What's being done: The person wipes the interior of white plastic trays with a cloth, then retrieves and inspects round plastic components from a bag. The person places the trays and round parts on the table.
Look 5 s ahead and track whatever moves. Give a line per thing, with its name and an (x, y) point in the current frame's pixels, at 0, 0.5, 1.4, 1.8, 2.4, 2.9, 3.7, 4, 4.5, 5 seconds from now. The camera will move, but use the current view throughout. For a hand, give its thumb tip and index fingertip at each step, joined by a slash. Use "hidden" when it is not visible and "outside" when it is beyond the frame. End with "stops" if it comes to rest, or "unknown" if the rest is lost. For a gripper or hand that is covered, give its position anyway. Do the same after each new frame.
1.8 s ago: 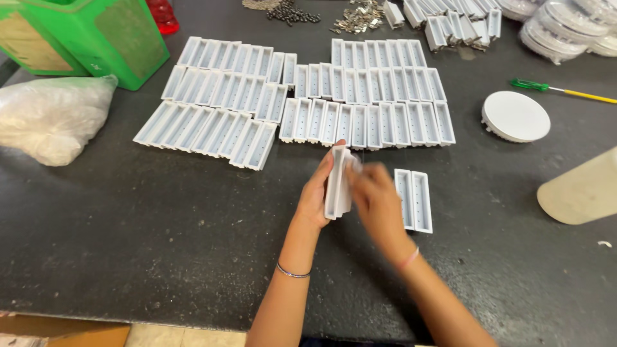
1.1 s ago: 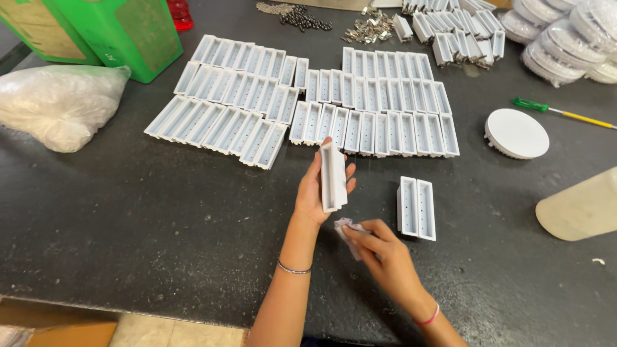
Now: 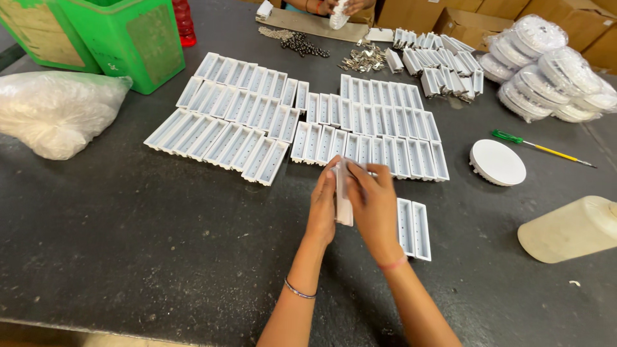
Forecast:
white rectangular plastic tray: (343, 193) (342, 189) (339, 190) (337, 194) (342, 194) (355, 207) (383, 204) (351, 196) (334, 214) (332, 215)
small grey cloth: (344, 172) (360, 178) (404, 235) (390, 212) (425, 193) (439, 197) (449, 203) (452, 207) (465, 210) (561, 205)
left hand: (327, 172)/(338, 160) (339, 173)/(346, 159) (337, 177)/(350, 169) (335, 182)/(350, 181) (349, 177)/(370, 173) (380, 180)/(391, 192) (407, 190)/(408, 185) (366, 180)/(372, 182) (375, 207)/(360, 201) (376, 235)/(364, 217)
right hand: (350, 180)/(351, 164) (358, 192)/(358, 178) (405, 241)/(403, 228) (391, 227)/(389, 210) (427, 198)/(428, 185) (443, 200)/(443, 188) (455, 205)/(451, 197) (457, 207)/(456, 199) (470, 211)/(470, 201) (562, 206)/(567, 198)

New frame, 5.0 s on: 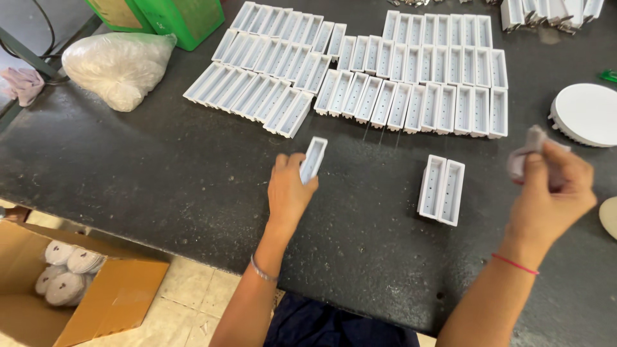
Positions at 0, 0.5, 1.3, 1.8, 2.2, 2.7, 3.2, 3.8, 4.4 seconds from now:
white rectangular plastic tray: (312, 161) (307, 125) (312, 114) (301, 115) stops
white rectangular plastic tray: (432, 186) (432, 186) (432, 186) (432, 186) (383, 158) (376, 174) (374, 168) (367, 150) (361, 147)
small grey cloth: (530, 156) (548, 162) (541, 163) (545, 162) (499, 156) (402, 129) (369, 122) (327, 194) (319, 160)
left hand: (314, 179)/(303, 158) (319, 143)/(313, 141) (332, 129)/(324, 120) (430, 185)/(416, 185) (392, 149)/(389, 153) (377, 144)/(388, 136) (360, 140)/(369, 129) (338, 130)/(353, 120) (329, 127)/(343, 117)
right hand: (532, 157)/(539, 147) (553, 163)/(557, 151) (548, 162)/(557, 151) (551, 162)/(557, 152) (502, 153)/(507, 142) (403, 144)/(406, 126) (373, 138)/(366, 121) (342, 209)/(328, 197) (331, 175)/(319, 159)

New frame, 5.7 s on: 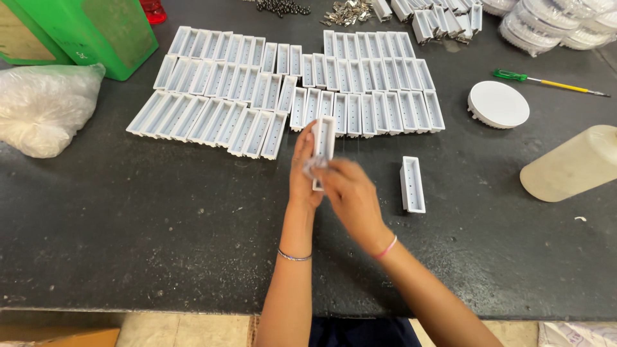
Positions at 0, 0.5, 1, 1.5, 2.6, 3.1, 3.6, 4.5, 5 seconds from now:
white rectangular plastic tray: (324, 152) (331, 155) (325, 154) (343, 158) (338, 154) (331, 151) (342, 153) stops
small grey cloth: (315, 168) (337, 141) (353, 204) (381, 138) (344, 179) (378, 153) (397, 146) (393, 154) (391, 155)
left hand: (309, 137)/(319, 123) (315, 135)/(322, 122) (305, 139)/(325, 134) (330, 136)/(349, 128) (325, 133)/(340, 120) (315, 131)/(329, 116) (329, 129)/(345, 117) (322, 139)/(325, 135) (321, 140)/(318, 143)
right hand: (326, 182)/(316, 169) (339, 154)/(335, 146) (358, 208)/(353, 198) (388, 141)/(385, 125) (348, 197)/(339, 179) (383, 158)/(377, 145) (401, 149)/(399, 136) (396, 156)/(394, 144) (395, 156)/(392, 143)

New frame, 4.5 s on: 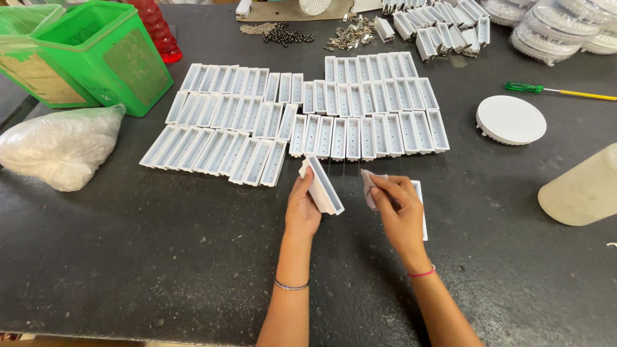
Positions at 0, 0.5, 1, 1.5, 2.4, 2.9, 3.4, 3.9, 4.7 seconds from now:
white rectangular plastic tray: (322, 185) (324, 186) (322, 191) (325, 190) (325, 186) (329, 185) (341, 191) (344, 207) (344, 207)
small grey cloth: (372, 188) (371, 188) (372, 183) (375, 184) (456, 125) (451, 128) (433, 159) (439, 160) (438, 161)
left hand: (306, 171)/(311, 165) (306, 172)/(305, 174) (307, 175)/(306, 162) (311, 176)/(305, 162) (308, 183)/(299, 174) (311, 178)/(303, 172) (326, 173)/(315, 173) (332, 180)/(327, 176) (331, 180)/(328, 178)
right hand: (376, 190)/(373, 177) (375, 190)/(371, 177) (377, 187)/(377, 176) (381, 186)/(381, 174) (465, 118)/(486, 111) (457, 124)/(467, 108) (436, 159)/(441, 144) stops

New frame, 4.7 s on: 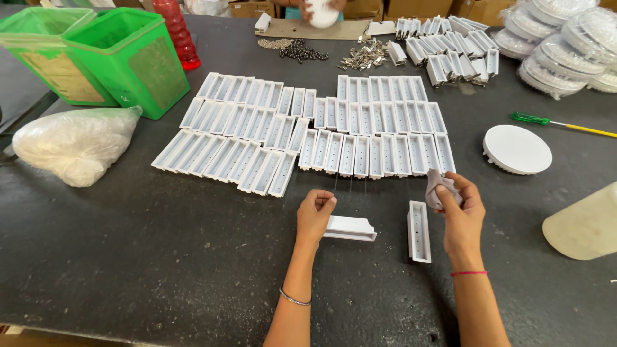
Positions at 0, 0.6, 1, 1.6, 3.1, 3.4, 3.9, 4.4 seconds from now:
small grey cloth: (439, 189) (440, 190) (448, 188) (524, 127) (476, 77) (452, 109) (432, 187) (431, 190)
green and yellow screwdriver: (571, 126) (571, 126) (571, 126) (571, 126) (477, 87) (483, 101) stops
left hand: (334, 200)/(331, 197) (334, 200)/(332, 198) (330, 197)/(328, 195) (319, 180)/(318, 181) (330, 176)/(331, 186) (326, 181)/(326, 191) (343, 207)/(333, 190) (347, 243)/(347, 220)
right hand: (440, 188)/(447, 175) (442, 188)/(449, 176) (451, 187)/(458, 175) (533, 121)/(522, 114) (468, 79)/(473, 68) (437, 121)/(443, 107) (428, 194)/(429, 181) (429, 197)/(429, 185)

